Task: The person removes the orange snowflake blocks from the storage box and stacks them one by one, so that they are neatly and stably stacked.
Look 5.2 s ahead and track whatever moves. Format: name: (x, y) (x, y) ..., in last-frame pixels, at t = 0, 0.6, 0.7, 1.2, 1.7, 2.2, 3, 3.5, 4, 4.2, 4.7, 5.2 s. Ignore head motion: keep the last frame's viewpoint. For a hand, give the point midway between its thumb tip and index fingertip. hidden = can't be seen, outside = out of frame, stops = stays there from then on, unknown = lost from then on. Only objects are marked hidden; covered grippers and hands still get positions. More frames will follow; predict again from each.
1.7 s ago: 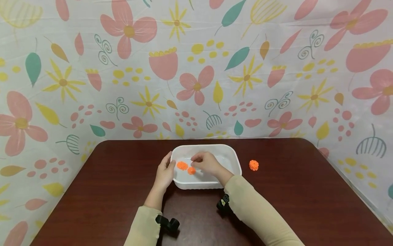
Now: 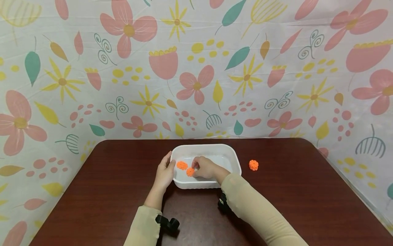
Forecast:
orange snowflake block: (190, 172) (190, 172) (191, 172) (192, 170) (194, 164) (198, 160) (207, 159) (216, 157) (225, 154) (229, 153) (237, 153) (246, 157)
right hand: (199, 173) (197, 173) (198, 173) (200, 171) (201, 163) (205, 158) (214, 157) (222, 155) (232, 152) (236, 150) (245, 151) (253, 155)

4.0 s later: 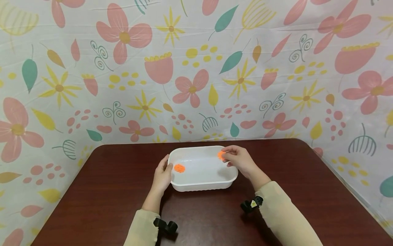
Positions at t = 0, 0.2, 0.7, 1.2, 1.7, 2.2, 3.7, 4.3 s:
orange snowflake block: (222, 155) (225, 154) (233, 155) (242, 158) (249, 158) (252, 160) (250, 164) (250, 165)
right hand: (228, 153) (232, 152) (241, 152) (249, 155) (256, 156) (260, 158) (261, 162) (262, 162)

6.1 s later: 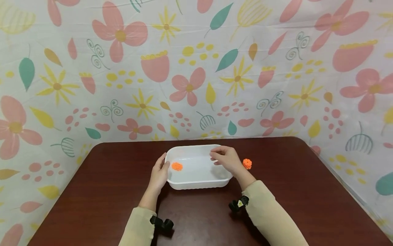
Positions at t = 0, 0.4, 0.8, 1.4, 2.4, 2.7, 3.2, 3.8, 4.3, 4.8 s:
orange snowflake block: (176, 166) (176, 166) (176, 166) (176, 166) (179, 170) (177, 171) (177, 169) (180, 161) (182, 159) (187, 158)
right hand: (217, 152) (203, 156) (196, 159) (189, 162) (185, 171) (185, 173) (186, 170) (188, 161) (190, 158) (195, 158)

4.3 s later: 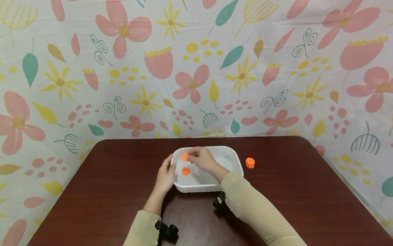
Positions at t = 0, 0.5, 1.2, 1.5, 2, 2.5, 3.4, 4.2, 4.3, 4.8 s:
orange snowflake block: (185, 157) (190, 157) (203, 154) (209, 154) (219, 152) (226, 150) (238, 150) (247, 154) (247, 154) (251, 157)
right hand: (193, 156) (198, 156) (211, 154) (218, 153) (227, 151) (235, 149) (248, 149) (257, 153) (258, 153) (260, 155)

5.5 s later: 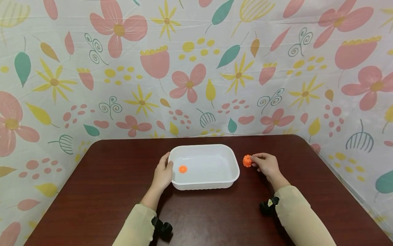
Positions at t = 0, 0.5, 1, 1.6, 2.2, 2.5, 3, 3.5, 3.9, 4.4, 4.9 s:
right hand: (258, 156) (258, 157) (258, 157) (255, 152) (248, 148) (244, 147) (237, 147) (228, 148) (220, 151) (210, 155) (201, 157)

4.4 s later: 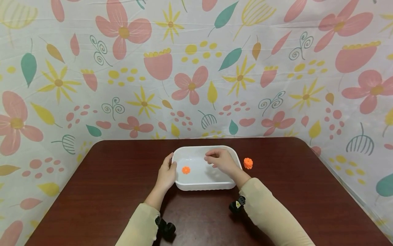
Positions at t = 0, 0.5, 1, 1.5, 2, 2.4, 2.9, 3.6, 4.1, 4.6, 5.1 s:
orange snowflake block: (186, 170) (186, 170) (186, 170) (186, 170) (185, 169) (186, 171) (189, 172) (192, 169) (196, 166) (200, 165) (205, 164)
right hand: (212, 156) (202, 158) (195, 160) (194, 165) (191, 170) (193, 172) (197, 170) (199, 166) (204, 164) (207, 162) (212, 161)

